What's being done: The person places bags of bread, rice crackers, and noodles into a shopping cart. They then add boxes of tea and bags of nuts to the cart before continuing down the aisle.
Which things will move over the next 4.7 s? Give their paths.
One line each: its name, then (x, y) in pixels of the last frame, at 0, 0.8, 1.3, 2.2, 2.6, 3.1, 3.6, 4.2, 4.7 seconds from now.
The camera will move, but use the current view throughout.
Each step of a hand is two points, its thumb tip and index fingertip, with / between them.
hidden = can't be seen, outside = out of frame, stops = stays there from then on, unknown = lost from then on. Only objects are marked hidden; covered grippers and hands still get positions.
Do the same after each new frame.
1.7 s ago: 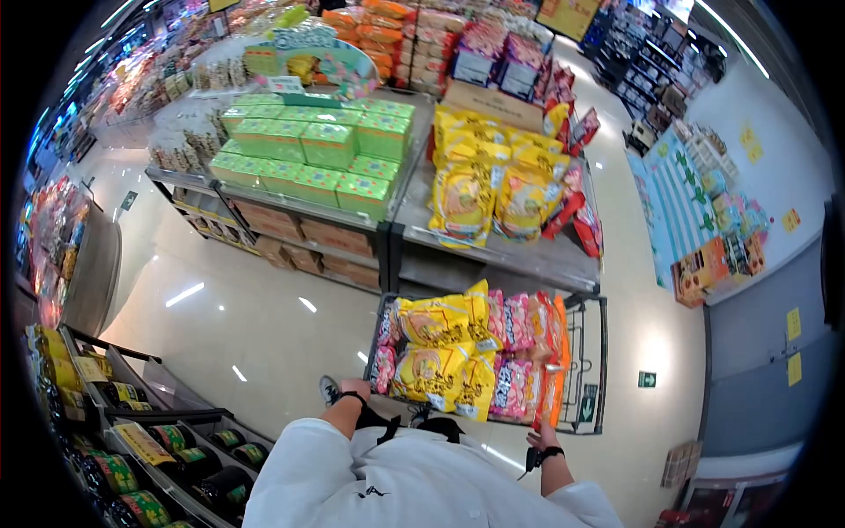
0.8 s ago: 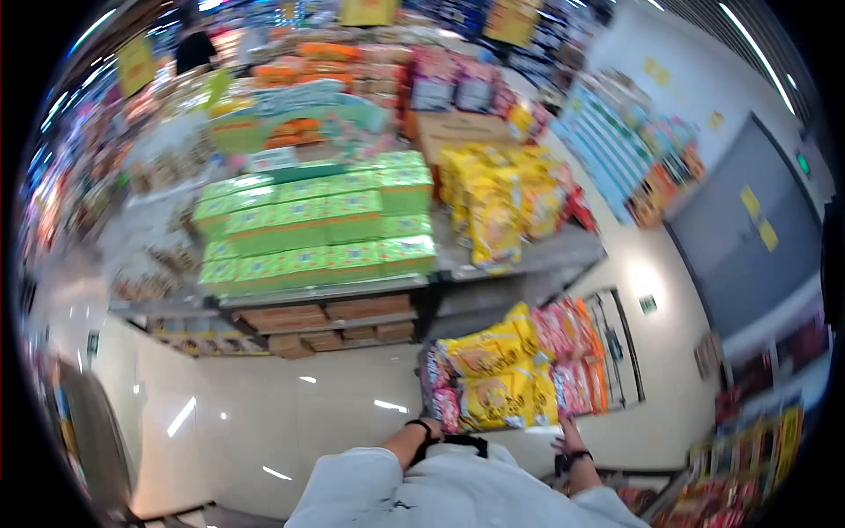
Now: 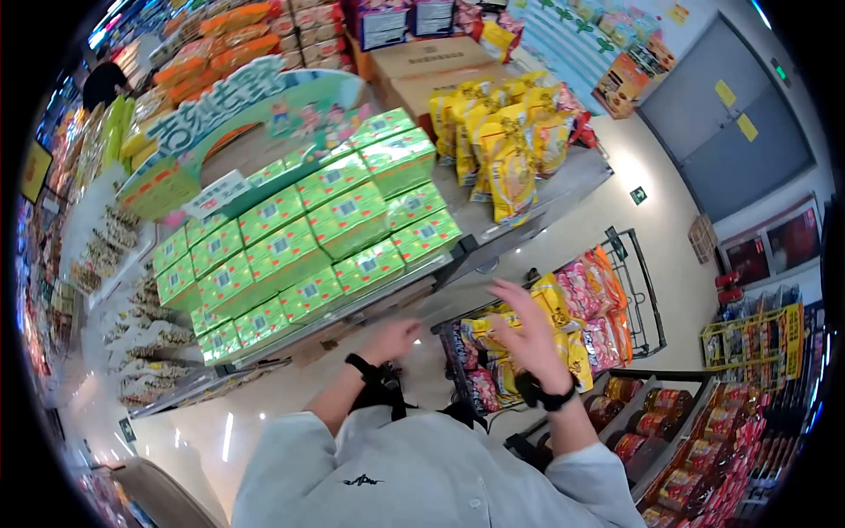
green tea box pack: (349, 219) (347, 245) (458, 290) (474, 335) (463, 336) (469, 351) stops
green tea box pack: (285, 257) (285, 257) (285, 257) (285, 257) (285, 257) (285, 257) (271, 262) (330, 303) (493, 395)
left hand: (419, 331)/(419, 323) (304, 276)/(298, 243) (359, 298)/(361, 271) (474, 332)/(469, 318) (460, 333)/(454, 319) (377, 308)/(378, 295) (269, 286)/(254, 250) (314, 327)/(310, 287) (465, 372)/(500, 358)
right hand: (497, 317)/(499, 286) (364, 237)/(350, 219) (464, 318)/(495, 288) (473, 349)/(495, 335) (464, 349)/(484, 336) (422, 332)/(431, 305) (290, 266)/(259, 228) (351, 320)/(342, 284) (497, 414)/(517, 394)

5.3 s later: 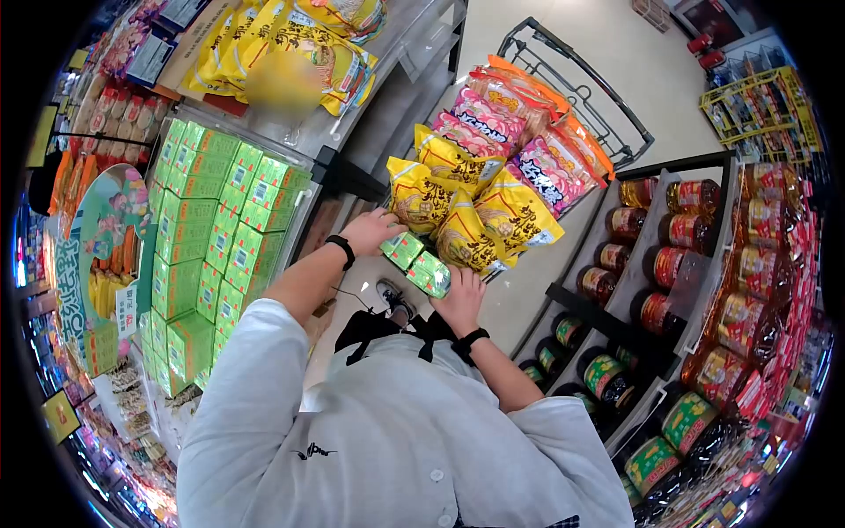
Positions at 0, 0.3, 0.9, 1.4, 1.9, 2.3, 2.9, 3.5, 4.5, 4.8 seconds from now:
shopping cart: (495, 178) (501, 176) (490, 173) (485, 175) (494, 171) (480, 208) (465, 294) (447, 372) (421, 419) (421, 419)
green tea box pack: (429, 275) (432, 273) (453, 271) (458, 277) (458, 277) (458, 277) (458, 277) (437, 412) (394, 483) (394, 483)
left hand: (378, 249)/(405, 225) (381, 250)/(407, 230) (399, 291)/(400, 281) (422, 300)/(428, 282) (428, 296)/(423, 279) (425, 330)/(419, 319) (415, 401)/(417, 391) (378, 447)/(380, 432) (214, 492)/(208, 491) (227, 492)/(226, 491)
right hand: (438, 289)/(450, 265) (437, 287)/(454, 262) (443, 296)/(463, 273) (522, 328)/(524, 327) (567, 267)/(567, 267) (532, 290)/(531, 287) (482, 429)/(480, 422) (429, 449)/(441, 436) (294, 481)/(292, 471) (254, 490)/(243, 479)

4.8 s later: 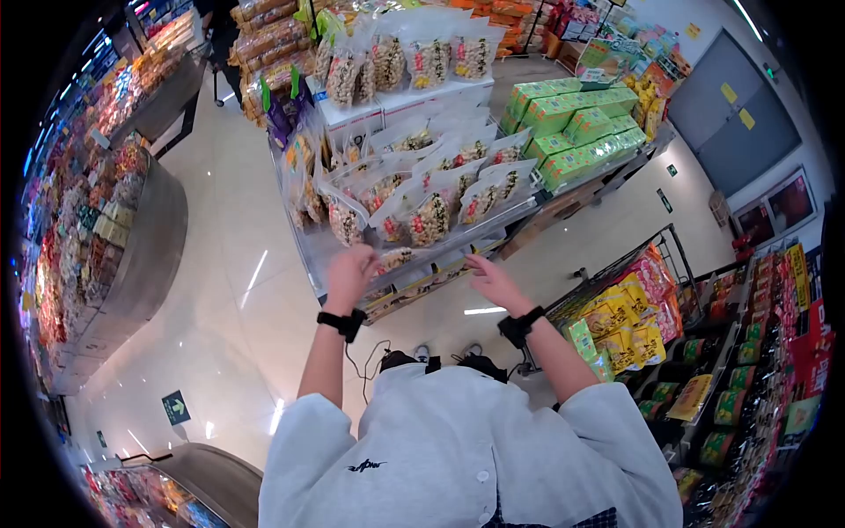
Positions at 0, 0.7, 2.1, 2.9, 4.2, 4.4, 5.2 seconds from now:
clear bag of nuts: (389, 260) (522, 324) (670, 327) (677, 323) stops
clear bag of nuts: (426, 218) (426, 218) (426, 218) (433, 217) (678, 326) (661, 335) (665, 338)
left hand: (377, 258)/(371, 257) (533, 300)/(532, 288) (635, 299)/(637, 301) (424, 208)/(421, 203) (677, 320)/(677, 309) (660, 340)/(659, 332) (546, 235)/(549, 229)
right hand: (471, 280)/(470, 253) (543, 321)/(539, 314) (674, 332)/(681, 329) (472, 229)/(469, 206) (689, 337)/(693, 341) (669, 343)/(672, 350) (616, 275)/(618, 265)

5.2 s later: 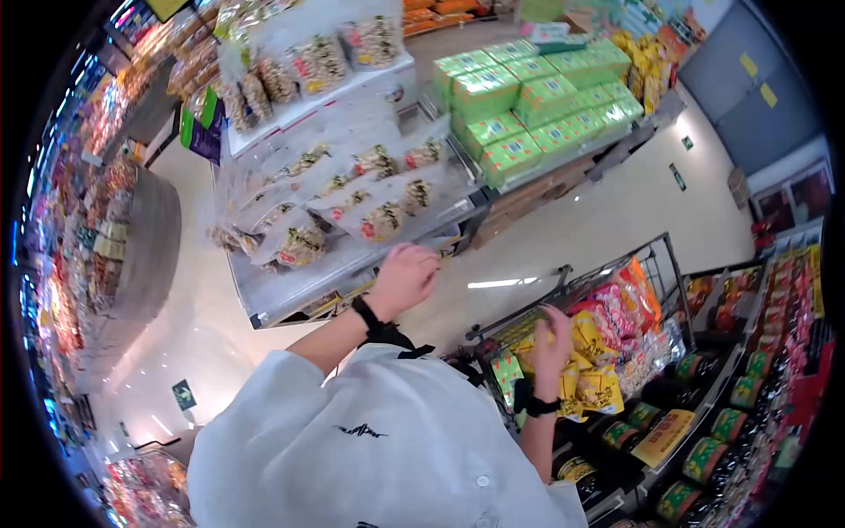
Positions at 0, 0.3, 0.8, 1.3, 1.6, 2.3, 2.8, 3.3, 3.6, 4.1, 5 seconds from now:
clear bag of nuts: (380, 220) (380, 220) (382, 224) (418, 246) (488, 299) (642, 321) (666, 307) (662, 316) stops
clear bag of nuts: (417, 194) (417, 194) (422, 189) (459, 292) (484, 350) (630, 340) (656, 315) (643, 337) (637, 334) hidden hidden
left hand: (432, 274)/(437, 267) (336, 227)/(331, 208) (351, 231)/(357, 218) (390, 218)/(397, 233) (488, 304)/(497, 312) (637, 342)/(636, 323) (665, 303)/(654, 296) (635, 338)/(632, 330) (572, 326)/(575, 320) (303, 262)/(310, 254) (203, 240)/(201, 236)
right hand: (543, 322)/(549, 308) (410, 216)/(411, 186) (436, 177)/(441, 173) (499, 271)/(507, 263) (539, 332)/(555, 326) (633, 372)/(646, 365) (669, 331)/(669, 334) (623, 351)/(639, 340) (616, 344)/(633, 334) (375, 257)/(372, 238) (235, 269)/(241, 263)

